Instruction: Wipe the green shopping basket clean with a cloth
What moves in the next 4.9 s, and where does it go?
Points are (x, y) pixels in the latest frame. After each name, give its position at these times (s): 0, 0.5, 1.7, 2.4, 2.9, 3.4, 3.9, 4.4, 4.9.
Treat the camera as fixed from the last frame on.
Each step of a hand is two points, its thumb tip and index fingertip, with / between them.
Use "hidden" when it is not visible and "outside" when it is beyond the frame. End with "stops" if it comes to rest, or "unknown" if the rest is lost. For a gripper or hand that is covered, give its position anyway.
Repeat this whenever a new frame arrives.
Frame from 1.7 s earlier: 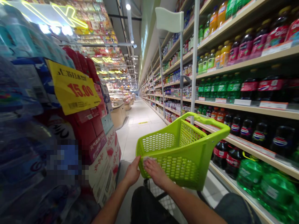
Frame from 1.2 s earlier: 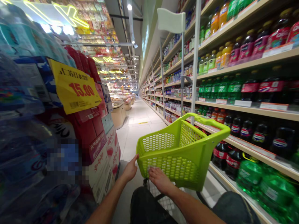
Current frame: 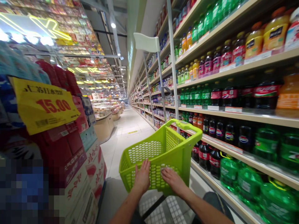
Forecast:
small white cloth: (163, 169) (174, 166) (187, 133) (171, 143) (174, 142) (176, 140) (172, 145) (168, 154) (171, 154)
left hand: (145, 177)/(149, 161) (153, 173)/(157, 157) (154, 174)/(156, 156) (143, 179)/(145, 160) (142, 180)/(144, 161) (142, 183)/(143, 163) (138, 186)/(139, 166) (148, 191)/(149, 170) (153, 188)/(152, 168)
right hand: (166, 173)/(160, 170) (178, 168)/(170, 164) (185, 138)/(179, 134) (175, 146)/(170, 145) (178, 146)/(173, 144) (176, 146)/(170, 143) (172, 151)/(165, 147) (170, 159)/(163, 153) (173, 158)/(167, 155)

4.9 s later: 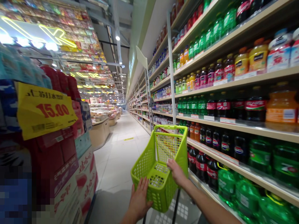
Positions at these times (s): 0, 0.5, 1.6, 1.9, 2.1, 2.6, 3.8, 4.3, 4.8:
green shopping basket cart with flag: (162, 166) (162, 164) (160, 163) (160, 163) (160, 162) (162, 161) stops
small white cloth: (169, 164) (173, 165) (169, 171) (158, 175) (177, 168) (182, 174) (174, 178) (179, 187) (184, 197)
left hand: (149, 203)/(148, 180) (147, 198)/(148, 177) (151, 198)/(154, 178) (151, 197)/(155, 178) (148, 196)/(152, 177) (148, 197)/(154, 177) (156, 195)/(162, 179) (155, 196)/(162, 179) (151, 199)/(160, 179)
right hand: (171, 168)/(164, 165) (174, 172)/(169, 170) (171, 179)/(165, 173) (163, 183)/(157, 176) (175, 180)/(168, 172) (186, 191)/(178, 183) (178, 190)/(171, 184) unknown

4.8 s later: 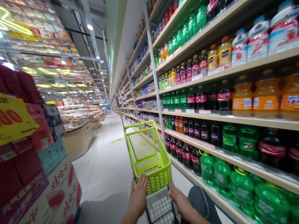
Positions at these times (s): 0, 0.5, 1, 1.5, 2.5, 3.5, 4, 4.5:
small white cloth: (171, 190) (150, 170) (160, 164) (166, 160) (160, 164) (148, 172) (147, 174) (147, 176)
left hand: (138, 200)/(147, 178) (138, 201)/(145, 178) (139, 200)/(144, 177) (136, 202)/(142, 177) (141, 199)/(145, 177) (140, 198)/(145, 177) (156, 184)/(155, 166) (144, 177)/(149, 172)
right hand: (171, 188)/(166, 184) (155, 177)/(149, 173) (162, 170)/(156, 167) (166, 165)/(161, 161) (161, 170)/(156, 165) (156, 176)/(149, 170) (156, 171)/(155, 159) (165, 172)/(163, 162)

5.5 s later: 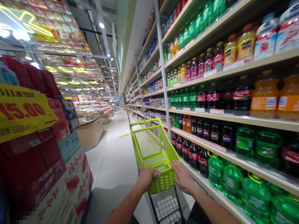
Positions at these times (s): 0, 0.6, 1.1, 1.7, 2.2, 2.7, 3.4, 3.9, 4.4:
green shopping basket cart with flag: (155, 157) (145, 157) (137, 165) (138, 169) (137, 169) (138, 166) (141, 164) stops
small white cloth: hidden (148, 159) (122, 158) (118, 162) (111, 161) (127, 160) (129, 157) (144, 163) (154, 158)
right hand: (177, 176)/(171, 163) (167, 170)/(165, 169) (170, 167)/(166, 164) (166, 167)/(162, 161) (168, 168)/(162, 161) (169, 172)/(162, 161) (174, 170)/(167, 161) (149, 163)/(144, 159) (154, 164)/(151, 155)

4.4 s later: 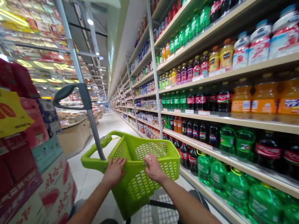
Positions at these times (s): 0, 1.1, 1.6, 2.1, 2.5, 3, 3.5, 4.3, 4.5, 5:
green shopping basket cart with flag: (135, 169) (136, 169) (136, 170) (140, 170) (138, 174) (141, 172) (141, 171) (142, 168) stops
small white cloth: (147, 161) (167, 156) (158, 156) (130, 160) (90, 125) (109, 172) (126, 182) (143, 159) (151, 176) (159, 169)
left hand: (123, 170)/(127, 160) (123, 176)/(128, 160) (124, 175)/(130, 160) (91, 179)/(97, 160) (87, 183)/(98, 161) (88, 183)/(100, 161) (106, 177)/(116, 161) (128, 175)/(131, 161) (130, 176)/(134, 162) (138, 175)/(142, 161)
right hand: (148, 167)/(144, 159) (165, 163)/(159, 155) (161, 163)/(155, 155) (136, 166)/(129, 159) (98, 138)/(86, 135) (112, 182)/(106, 178) (131, 185)/(123, 184) (150, 170)/(141, 165) (155, 179)/(146, 175) (165, 173)/(157, 169)

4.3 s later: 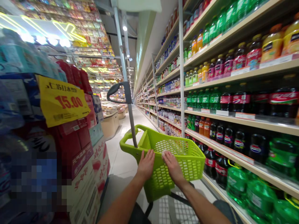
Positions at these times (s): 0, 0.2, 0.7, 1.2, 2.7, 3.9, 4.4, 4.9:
small white cloth: (164, 154) (172, 171) (180, 167) (188, 158) (170, 170) (131, 144) (126, 127) hidden
left hand: (151, 164)/(154, 153) (153, 165)/(156, 154) (160, 166)/(163, 155) (159, 167)/(163, 154) (148, 171)/(151, 158) (117, 165)/(122, 149) (121, 161)/(127, 146) (128, 158)/(133, 146)
right hand: (171, 166)/(162, 158) (176, 176)/(167, 170) (186, 173)/(177, 166) (194, 166)/(186, 160) (175, 176)/(166, 170) (131, 154)/(124, 150) (129, 135)/(123, 132) unknown

